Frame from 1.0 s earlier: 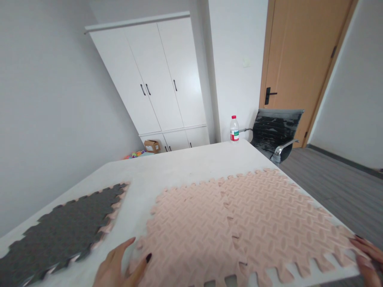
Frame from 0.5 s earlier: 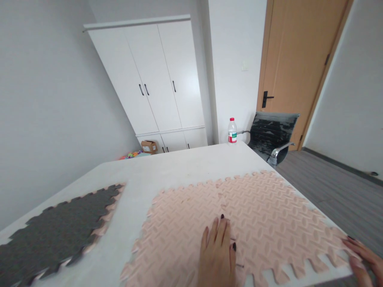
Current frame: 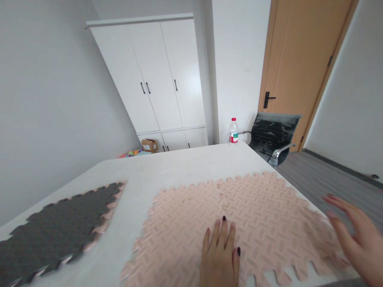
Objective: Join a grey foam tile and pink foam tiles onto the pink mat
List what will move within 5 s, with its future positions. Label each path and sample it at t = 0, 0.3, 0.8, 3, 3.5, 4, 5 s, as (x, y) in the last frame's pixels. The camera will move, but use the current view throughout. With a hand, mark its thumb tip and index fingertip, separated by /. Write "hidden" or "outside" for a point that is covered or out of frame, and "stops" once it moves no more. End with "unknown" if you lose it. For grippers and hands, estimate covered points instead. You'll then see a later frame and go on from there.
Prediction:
grey foam tile: (61, 230) (61, 230) (61, 230) hidden hidden (229, 157) (237, 161)
right hand: (329, 223)/(325, 201) (224, 198)/(219, 182) (217, 203)/(214, 188) (298, 203)/(294, 191) (298, 202)/(292, 191) (274, 158)/(265, 160) (263, 166)/(260, 163)

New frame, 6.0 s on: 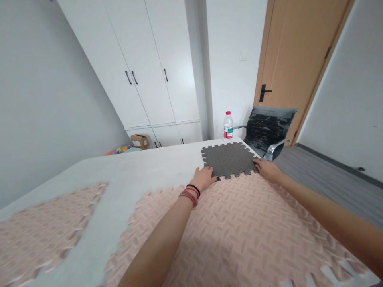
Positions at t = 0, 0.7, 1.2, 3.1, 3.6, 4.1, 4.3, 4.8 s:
grey foam tile: (229, 159) (231, 159) (232, 156) (240, 162) stops
pink foam tile: (47, 229) (47, 229) (47, 229) hidden hidden (189, 167) (186, 171) (176, 169)
left hand: (218, 178)/(214, 171) (228, 175)/(218, 173) (238, 172)/(219, 169) unknown
right hand: (256, 165)/(252, 162) (247, 169)/(253, 162) (248, 169)/(252, 160) (262, 169)/(255, 163) (264, 168)/(257, 163) (218, 160)/(214, 161) (210, 172)/(210, 166) (196, 179)/(197, 168)

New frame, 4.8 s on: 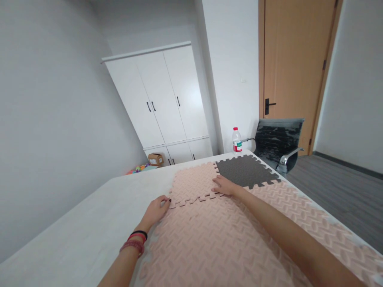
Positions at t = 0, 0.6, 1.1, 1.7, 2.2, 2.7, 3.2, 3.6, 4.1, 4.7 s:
left hand: (170, 202)/(169, 204) (173, 204)/(171, 206) (181, 190)/(179, 187) (219, 175)/(217, 171) (218, 169)/(217, 165) (219, 168)/(218, 164) (218, 181)/(220, 176) (224, 193)/(220, 176) (208, 193)/(206, 178) (190, 199)/(186, 183)
right hand: (213, 191)/(213, 181) (215, 191)/(214, 183) (250, 169)/(250, 163) (262, 170)/(263, 165) stops

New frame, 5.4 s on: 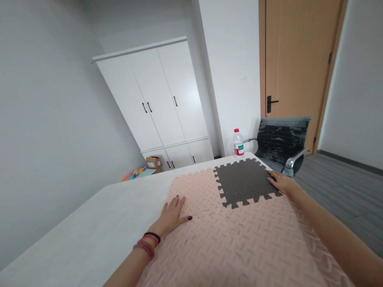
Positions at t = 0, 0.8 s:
left hand: (189, 218)/(183, 198) (175, 217)/(166, 201)

